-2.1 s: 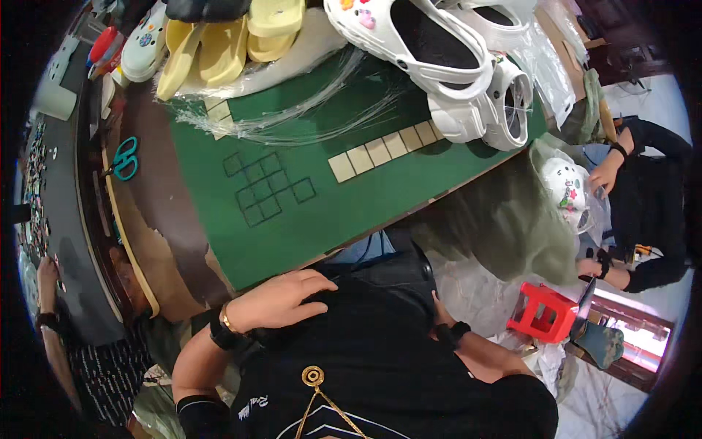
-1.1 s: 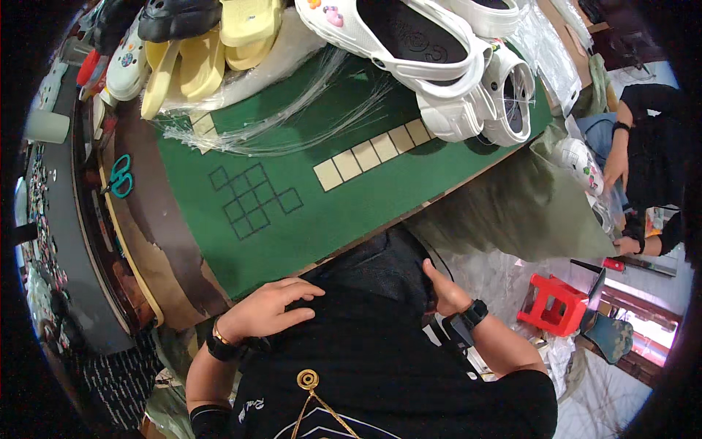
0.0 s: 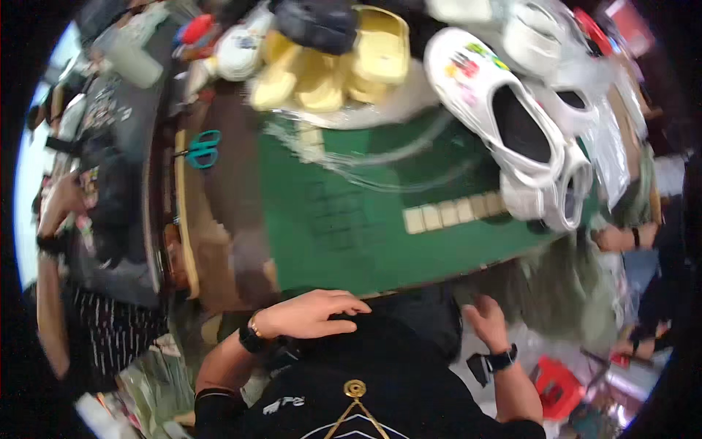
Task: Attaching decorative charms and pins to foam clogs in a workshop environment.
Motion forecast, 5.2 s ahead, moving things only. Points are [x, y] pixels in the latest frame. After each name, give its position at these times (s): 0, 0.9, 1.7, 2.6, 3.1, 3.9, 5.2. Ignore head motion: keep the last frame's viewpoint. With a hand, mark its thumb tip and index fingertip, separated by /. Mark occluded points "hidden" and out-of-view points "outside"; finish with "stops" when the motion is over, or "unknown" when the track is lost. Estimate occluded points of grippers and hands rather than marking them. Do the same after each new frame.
pair of black clogs with charms: [105, 198] [105, 198] [105, 198] [123, 190] [130, 177] [150, 197] [272, 251]
left hand: [353, 330]/[368, 311] [239, 282]/[247, 265] [113, 218]/[106, 203] [122, 172]/[108, 167] [117, 173]/[114, 168] [172, 237]/[153, 215] [264, 280]/[276, 259]
right hand: [467, 308]/[475, 298] [478, 274]/[475, 276] [459, 253]/[456, 252] [454, 255]/[456, 256] [431, 252]/[433, 249] [440, 249]/[441, 249] [332, 279]/[325, 264]

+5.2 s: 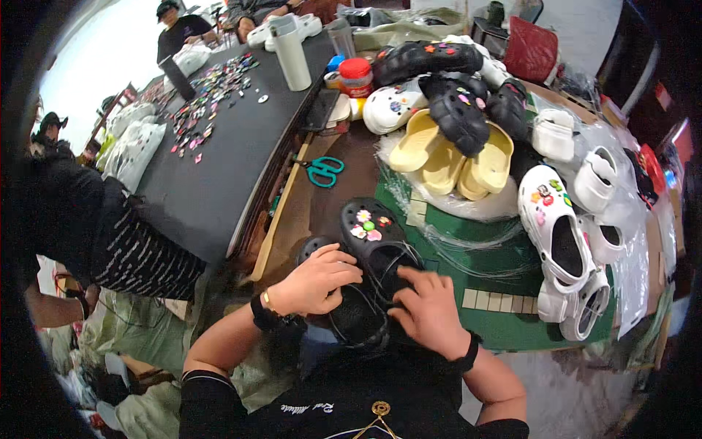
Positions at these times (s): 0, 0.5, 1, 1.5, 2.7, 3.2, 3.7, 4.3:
pair of black clogs with charms: [362, 272] [362, 273] [357, 277] [377, 288] [374, 287] stops
left hand: [337, 292]/[358, 280] [327, 284]/[336, 259] [300, 279]/[318, 252] [358, 300]/[356, 270] [359, 302]/[362, 277] stops
right hand: [397, 313]/[400, 299] [425, 277]/[430, 265] [488, 367]/[479, 375] [451, 401]/[433, 402] [445, 400]/[429, 401] stops

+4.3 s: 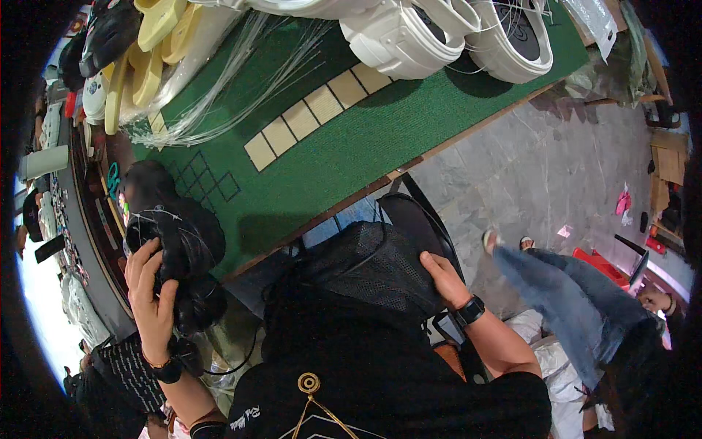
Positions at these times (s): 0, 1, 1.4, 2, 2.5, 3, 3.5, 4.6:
pair of black clogs with charms: [178, 245] [176, 244] [176, 244] [177, 241] [170, 251] [153, 253] [165, 242] [156, 249]
left hand: [170, 279]/[158, 255] [172, 279]/[160, 255] [174, 280]/[161, 256] [173, 281]/[161, 256] [165, 294]/[149, 265] [162, 300]/[136, 284] [167, 285]/[140, 264] [164, 264]/[144, 250]
right hand: [422, 254]/[414, 260] [422, 252]/[411, 261] [423, 253]/[414, 261] [423, 250]/[416, 259] [437, 230]/[433, 232] [402, 203]/[402, 179] [203, 273]/[165, 238] [185, 223]/[164, 188]

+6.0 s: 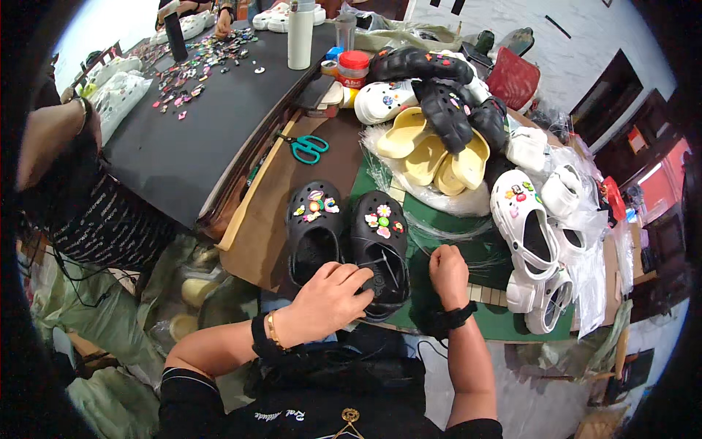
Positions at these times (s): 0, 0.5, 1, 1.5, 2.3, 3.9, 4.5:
thin clear plastic tie: [426, 246] [440, 255] [457, 263] [470, 282] [399, 329] [403, 318] [393, 309]
left hand: [360, 312]/[371, 295] [367, 294]/[366, 271] [365, 288]/[367, 263] [362, 294]/[362, 263] [314, 298]/[310, 280] [300, 226]/[300, 227] [377, 252]/[376, 251]
right hand: [436, 254]/[439, 257] [447, 263]/[449, 263] [474, 265]/[473, 267] [491, 284]/[489, 286] [406, 344]/[405, 344] [421, 315]/[421, 311] [373, 353]/[374, 348]

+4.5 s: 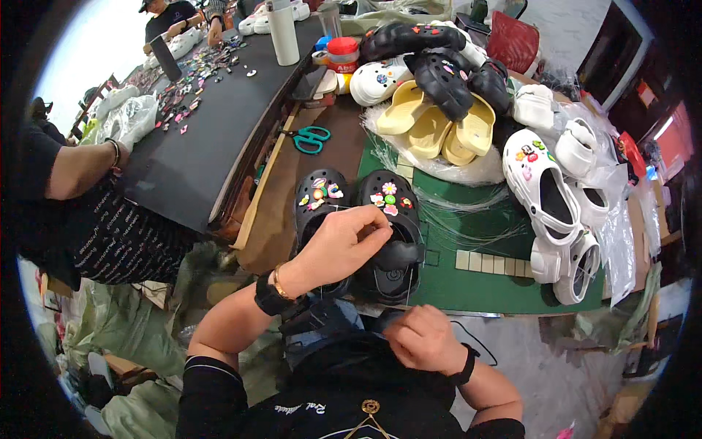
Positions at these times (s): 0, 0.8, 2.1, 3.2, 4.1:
thin clear plastic tie: [409, 290] hidden [385, 222] [381, 227] [387, 229]
left hand: [383, 232]/[383, 231] [430, 236]/[425, 232] [373, 223]/[374, 224] [368, 226]/[368, 225] [379, 232]/[378, 232]
right hand: [393, 338]/[391, 333] [410, 291]/[410, 285] [400, 232]/[403, 229] [394, 232]/[397, 230] [398, 235]/[401, 235]

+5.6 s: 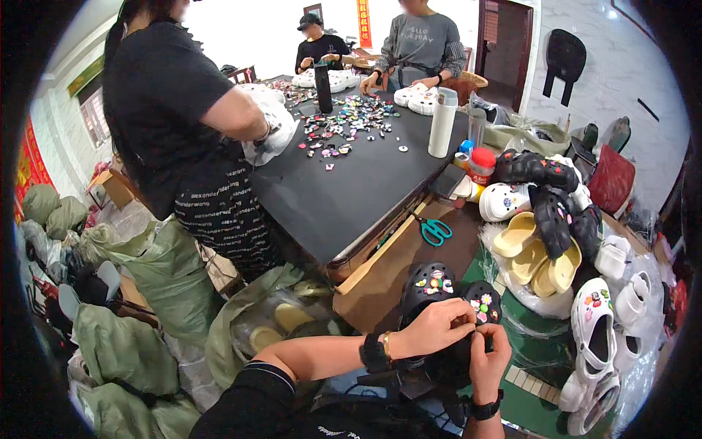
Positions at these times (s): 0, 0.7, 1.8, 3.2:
pair of black clogs with charms: [450, 316] [450, 316] [447, 313] [663, 265]
left hand: [472, 327]/[471, 322] [466, 329]/[463, 323] outside [353, 260]/[397, 240]
right hand: [479, 334]/[480, 335] [480, 340]/[485, 336] [424, 328]/[446, 347] unknown

